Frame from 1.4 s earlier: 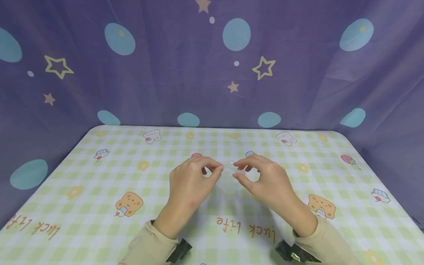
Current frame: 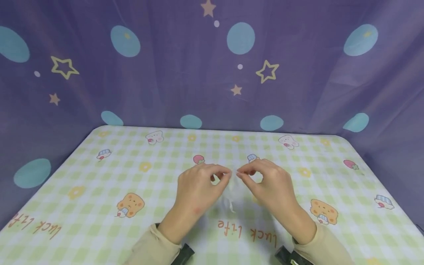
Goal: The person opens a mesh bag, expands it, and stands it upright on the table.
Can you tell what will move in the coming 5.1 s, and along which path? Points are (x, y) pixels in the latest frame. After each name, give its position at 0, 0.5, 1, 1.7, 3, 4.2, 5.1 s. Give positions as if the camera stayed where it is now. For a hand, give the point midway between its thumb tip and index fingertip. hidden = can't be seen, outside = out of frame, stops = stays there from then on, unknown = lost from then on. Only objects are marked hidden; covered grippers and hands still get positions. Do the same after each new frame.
translucent white mesh drawstring bag: (233, 183) (232, 179) (232, 178) (229, 177) (231, 177) (231, 171) (233, 177)
left hand: (225, 173) (224, 169) (219, 167) (214, 170) (218, 166) (215, 162) (220, 167)
right hand: (234, 173) (236, 174) (236, 175) (229, 175) (239, 169) stops

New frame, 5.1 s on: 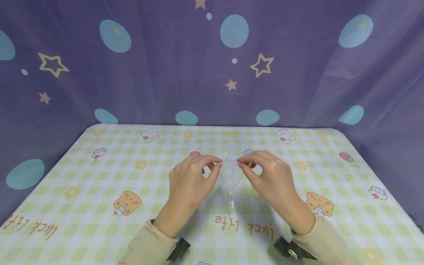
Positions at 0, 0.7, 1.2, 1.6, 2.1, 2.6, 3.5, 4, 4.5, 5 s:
translucent white mesh drawstring bag: (229, 173) (227, 176) (222, 165) (217, 154) (222, 151) (224, 164) (224, 188) stops
left hand: (216, 163) (214, 163) (206, 153) (195, 147) (198, 147) (201, 151) (215, 174) (216, 176) stops
right hand: (235, 163) (229, 167) (234, 162) (231, 164) (237, 158) (237, 165) (232, 181) (229, 178) (226, 181) (224, 183)

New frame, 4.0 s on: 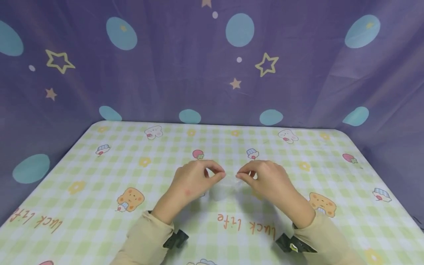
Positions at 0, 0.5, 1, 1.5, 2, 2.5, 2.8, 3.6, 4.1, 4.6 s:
left hand: (220, 174) (219, 174) (217, 176) (210, 176) (220, 173) (215, 168) (216, 169) (219, 171) (221, 166) (219, 164)
right hand: (232, 177) (229, 179) (227, 182) (232, 180) (226, 174) (225, 176) (229, 176) (234, 174) (235, 167) (237, 165)

